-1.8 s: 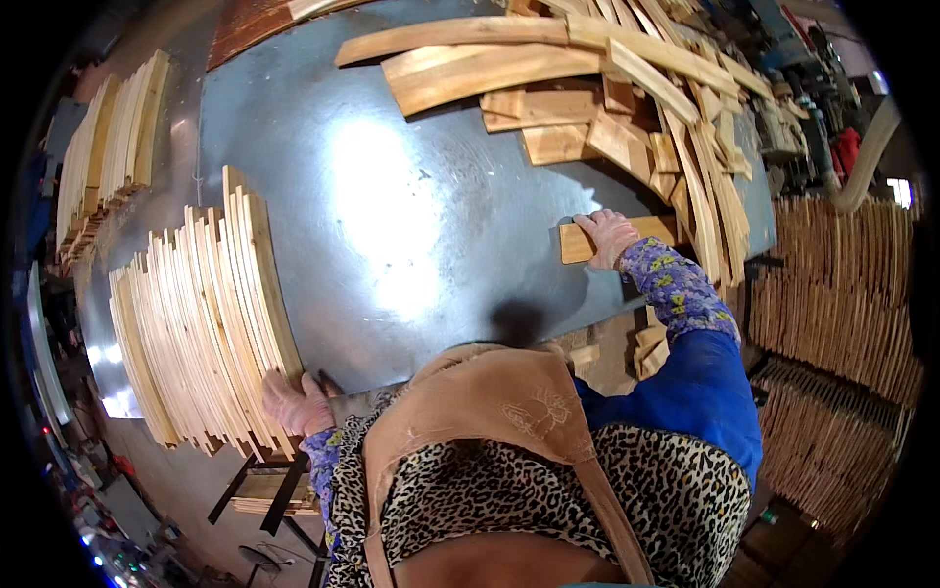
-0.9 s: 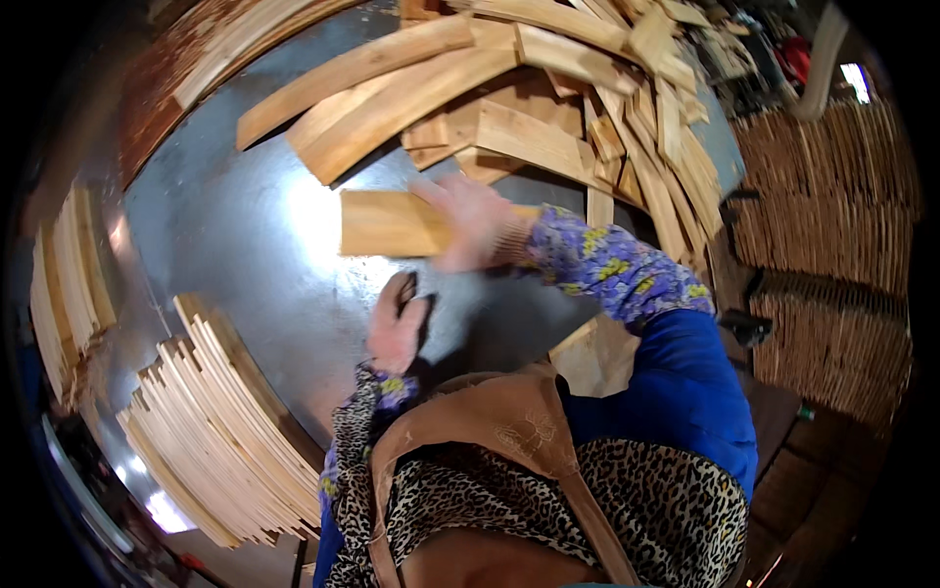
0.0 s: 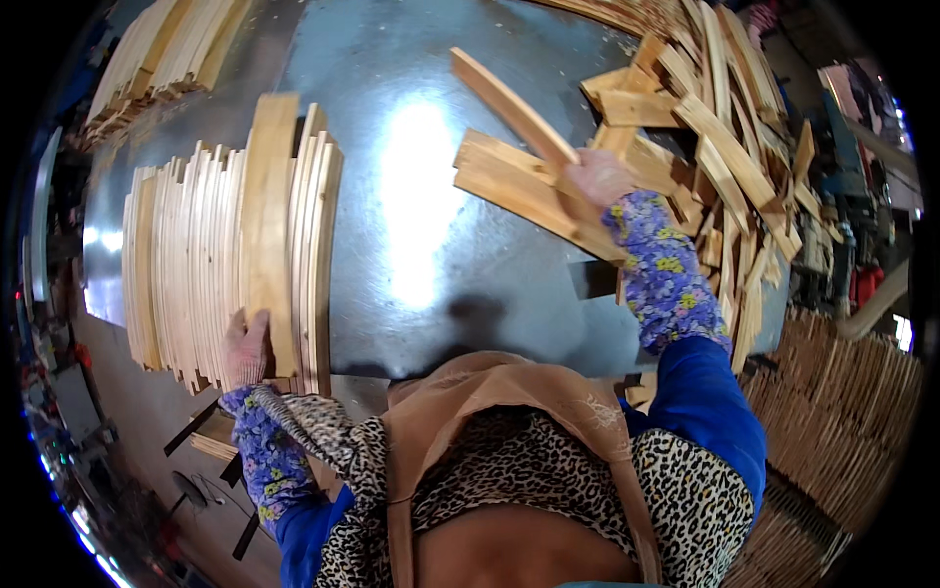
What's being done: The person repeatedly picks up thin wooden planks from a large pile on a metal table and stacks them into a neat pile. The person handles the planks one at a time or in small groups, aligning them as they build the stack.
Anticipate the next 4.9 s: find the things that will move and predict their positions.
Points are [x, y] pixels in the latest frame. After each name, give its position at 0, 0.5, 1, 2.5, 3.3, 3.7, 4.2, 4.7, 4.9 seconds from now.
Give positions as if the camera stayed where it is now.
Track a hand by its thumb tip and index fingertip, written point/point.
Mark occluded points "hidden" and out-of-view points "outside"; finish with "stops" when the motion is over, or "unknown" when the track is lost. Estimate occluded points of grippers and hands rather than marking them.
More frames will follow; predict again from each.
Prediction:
long wooden plank: [526, 122] [378, 203] [336, 255] [336, 255] [336, 255] [336, 255] hidden hidden hidden
wide tan wooden plank: [529, 201] [518, 209] [452, 219] hidden hidden hidden hidden hidden hidden
pale wooden plank: [514, 159] [551, 195] [554, 205] hidden hidden hidden hidden hidden hidden
pale wooden plank: hidden hidden hidden [717, 177] [542, 227] [423, 243] [400, 215] [381, 186] [388, 189]
pale wooden plank: hidden hidden hidden hidden [759, 176] [686, 198] [458, 207] [416, 177] [415, 183]
tan wooden plank: hidden hidden hidden [577, 83] [577, 83] [577, 83] [577, 83] [468, 60] [468, 38]
left hand: [273, 306]/[259, 300] [372, 299]/[341, 283] [440, 291]/[425, 275] [638, 254]/[615, 227] [527, 287]/[516, 276] [431, 309]/[422, 300] [420, 274]/[398, 266] [429, 292]/[397, 272] [423, 294]/[394, 271]
right hand: [568, 167]/[571, 166] [542, 257]/[567, 213] [495, 231]/[509, 207] [712, 248]/[730, 231] [732, 207]/[752, 185] [714, 264]/[729, 241] [470, 255]/[474, 247] [474, 41]/[482, 49] [490, 17]/[489, 23]

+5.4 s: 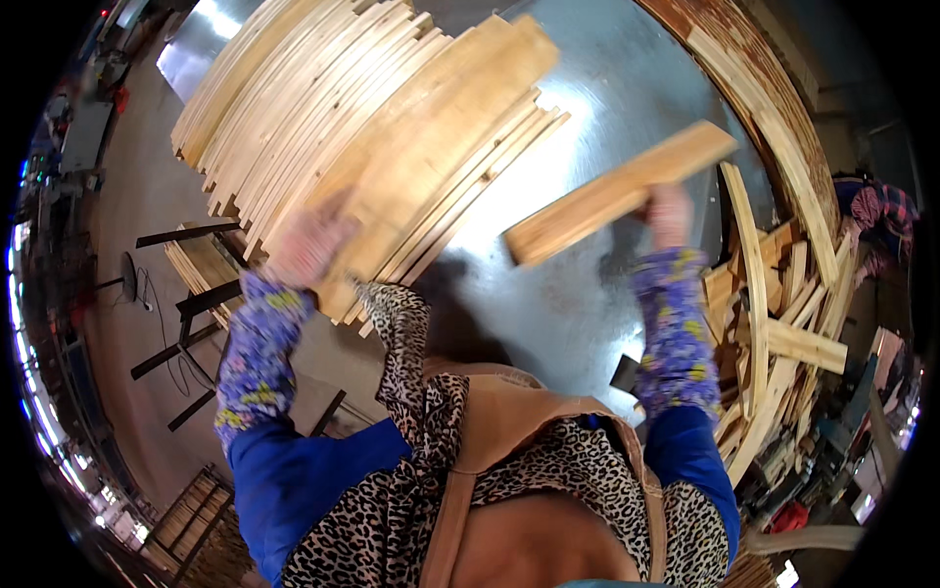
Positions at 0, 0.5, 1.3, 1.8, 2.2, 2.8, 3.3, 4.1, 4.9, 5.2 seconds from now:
pale wooden plank: [411, 147] [405, 106] hidden hidden hidden hidden hidden hidden hidden hidden
pale wooden plank: [438, 165] [418, 113] [391, 140] stops
tan wooden plank: [617, 191] [473, 215] [473, 215] hidden hidden hidden hidden hidden hidden hidden
long pale wooden plank: [752, 279] [752, 279] [563, 211] [476, 174] [476, 174] hidden hidden hidden hidden hidden
orange-tan wooden plank: hidden hidden [751, 269] [675, 319] [582, 273] [503, 207] hidden hidden hidden hidden
tan wooden plank: hidden hidden hidden [695, 336] [635, 304] [532, 199] hidden hidden hidden hidden
pale wooden plank: [670, 409] [670, 409] [670, 409] [670, 409] [670, 409] [670, 409] [670, 409] [525, 236] [487, 166] [487, 166]
yellowish wooden plank: hidden hidden hidden hidden hidden hidden [709, 446] [710, 441] [709, 447] [640, 325]
pale wooden plank: hidden hidden hidden hidden hidden hidden hidden hidden [702, 504] [704, 441]
left hand: [359, 225]/[353, 197] [329, 185]/[321, 161] [501, 304]/[500, 281] [508, 295]/[507, 260] [601, 277]/[593, 271] [467, 259]/[475, 220] [647, 404]/[668, 366] [433, 316]/[427, 294] [662, 471]/[671, 450] [642, 334]/[628, 317]
right hand: [641, 188]/[640, 186] [693, 267]/[710, 250] [754, 265]/[745, 272] [687, 350]/[676, 333] [601, 350]/[607, 331] [597, 404]/[610, 386] [668, 479]/[701, 473] [680, 468]/[692, 468] [685, 489]/[694, 466] [668, 474]/[695, 471]

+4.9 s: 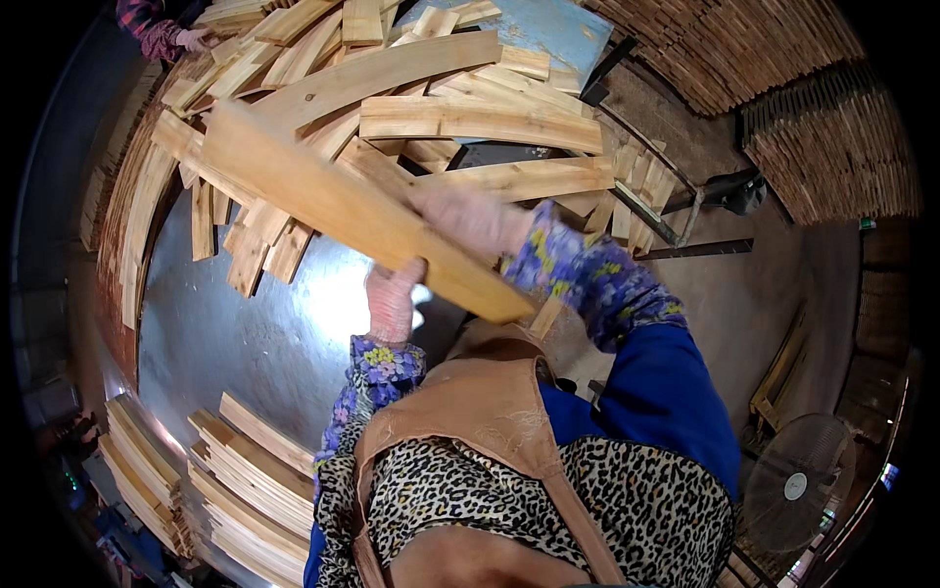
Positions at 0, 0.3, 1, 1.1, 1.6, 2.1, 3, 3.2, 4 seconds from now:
yellowish wooden plank: [352, 206] [295, 337] [286, 423] [284, 427] [278, 455] [272, 465] hidden hidden hidden
pale wooden plank: [482, 121] [444, 116] [474, 169] [487, 186] [478, 230] [277, 459] [258, 449] [258, 449] hidden
pale wooden plank: hidden hidden hidden hidden hidden hidden [398, 100] [352, 143] [275, 449]
left hand: [411, 264]/[401, 238] [294, 342]/[298, 345] [324, 458]/[317, 464] [327, 468]/[317, 473] [321, 479]/[290, 479] [305, 479]/[290, 481] [303, 309]/[268, 304] [341, 223]/[302, 197] [349, 482]/[332, 501]
right hand: [429, 209]/[411, 186] [515, 143]/[499, 99] [534, 230]/[535, 184] [549, 263]/[553, 218] [563, 346]/[564, 304] [293, 427]/[298, 413] [415, 82]/[411, 93] [414, 94]/[419, 99] [363, 134]/[325, 116]

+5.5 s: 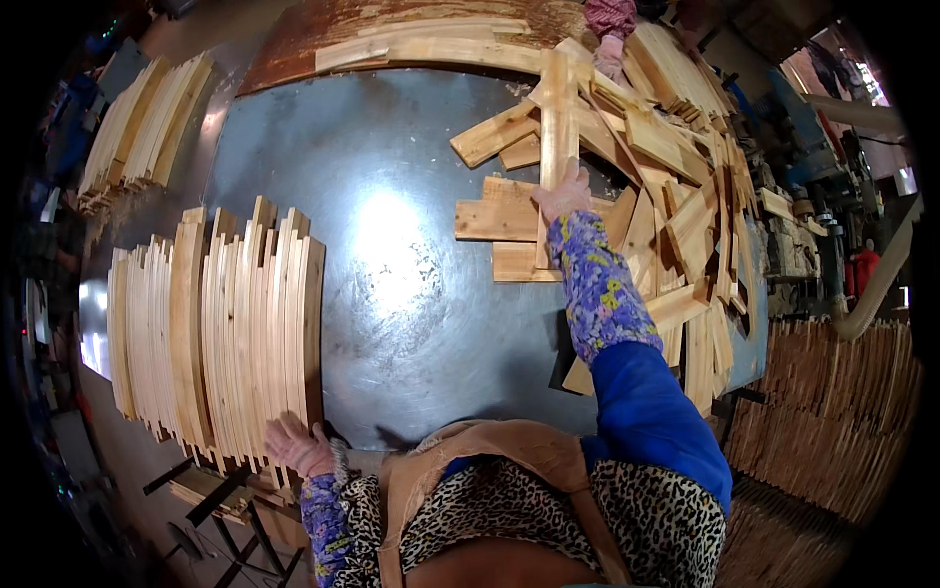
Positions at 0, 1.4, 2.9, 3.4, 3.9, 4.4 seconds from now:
knotty wooden plank: [558, 147] [448, 243] [347, 332] hidden hidden hidden
streaked wooden plank: hidden hidden [565, 374] [345, 323] [344, 336] [344, 336]
streaked wooden plank: hidden hidden hidden [595, 251] [534, 257] [478, 322]
left hand: [312, 413]/[284, 400] [417, 331]/[374, 287] [545, 396]/[531, 372] [354, 380]/[327, 353] [456, 350]/[448, 332] [446, 368]/[426, 365]
right hand: [535, 190]/[576, 161] [512, 131]/[448, 105] [525, 431]/[523, 415] [578, 281]/[619, 260] [527, 293]/[526, 301] [470, 401]/[468, 397]

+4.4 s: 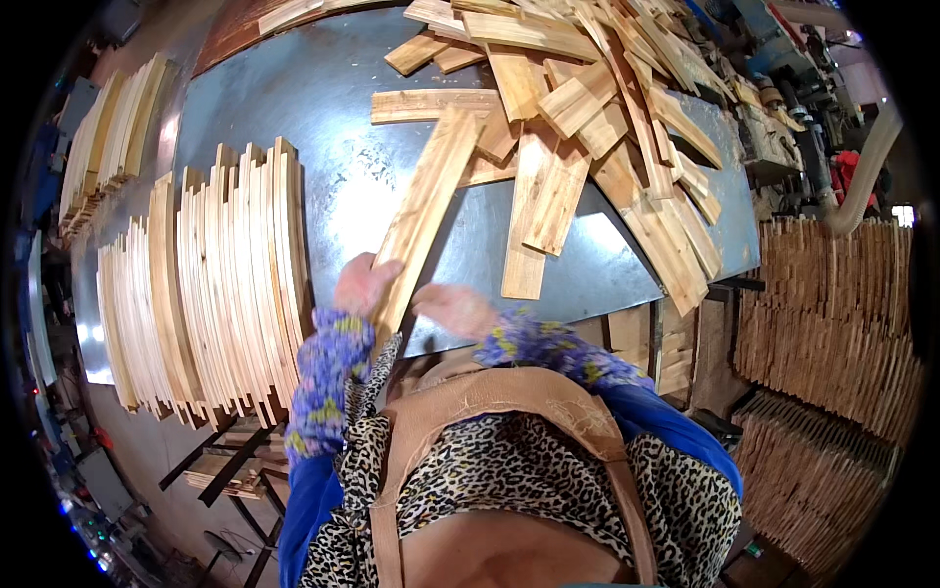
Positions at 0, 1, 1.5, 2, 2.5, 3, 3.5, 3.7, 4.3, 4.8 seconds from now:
streaked wooden plank: [426, 220] [304, 243] hidden hidden hidden hidden hidden hidden hidden hidden
knotty wooden plank: [558, 194] [376, 220] [310, 238] hidden hidden hidden hidden hidden hidden hidden
pale knotty wooden plank: [526, 213] [531, 216] [435, 239] [314, 203] [316, 234] hidden hidden hidden hidden hidden
wide yellowish wooden plank: [513, 76] [513, 76] [513, 76] [517, 58] [435, 144] [289, 205] [213, 238] [187, 266] [169, 311] [169, 311]
pale wooden plank: [532, 32] [532, 32] [532, 32] [532, 32] [532, 32] [545, 61] [351, 219] [300, 263] [294, 281] hidden
left hand: [396, 266]/[380, 271] [361, 301]/[341, 283] [408, 279]/[393, 279] [328, 271]/[309, 255] [416, 218]/[429, 212] [298, 325]/[299, 307] [235, 344]/[237, 328] [206, 365]/[207, 349] [214, 415]/[221, 415] [245, 404]/[263, 387]
right hand: [425, 298]/[427, 299] [543, 210]/[548, 205] [425, 313]/[422, 305] [515, 82]/[529, 57] [450, 216]/[452, 230] [543, 63]/[531, 68] [399, 290]/[421, 263] [334, 329]/[360, 282] [332, 332]/[352, 281] [366, 282]/[374, 261]

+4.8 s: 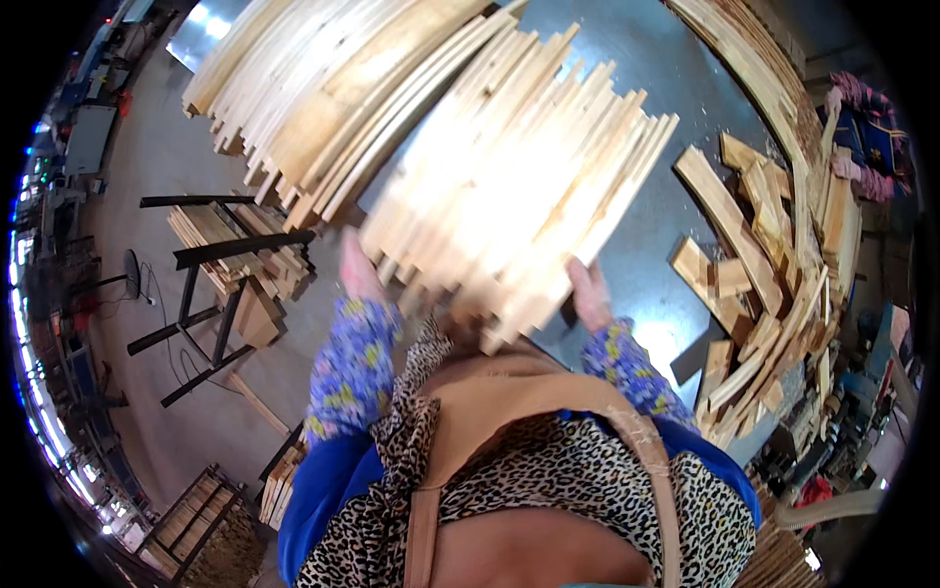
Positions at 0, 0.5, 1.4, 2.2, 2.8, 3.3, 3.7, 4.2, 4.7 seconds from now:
wide yellowish wooden plank: [360, 81] [360, 81] [360, 81] [360, 81] [360, 81] [360, 81] [360, 81] outside outside
bundle of pale wooden planks: [514, 191] [576, 194] [749, 40] [531, 221] [503, 146] [418, 80] [383, 55] [384, 74] [393, 66]
left hand: [349, 234]/[372, 232] [488, 161]/[482, 149] outside [428, 219]/[430, 193] [400, 176]/[380, 144] [332, 98]/[323, 83] [311, 58]/[308, 54] [275, 43]/[270, 34] [279, 55]/[268, 45]
right hand: [573, 263]/[579, 247] [679, 188]/[656, 181] [855, 192]/[819, 122] [603, 295]/[583, 271] [577, 202]/[595, 187] [489, 113]/[522, 115] [448, 76]/[484, 85] [436, 83]/[471, 81] [435, 85]/[462, 84]

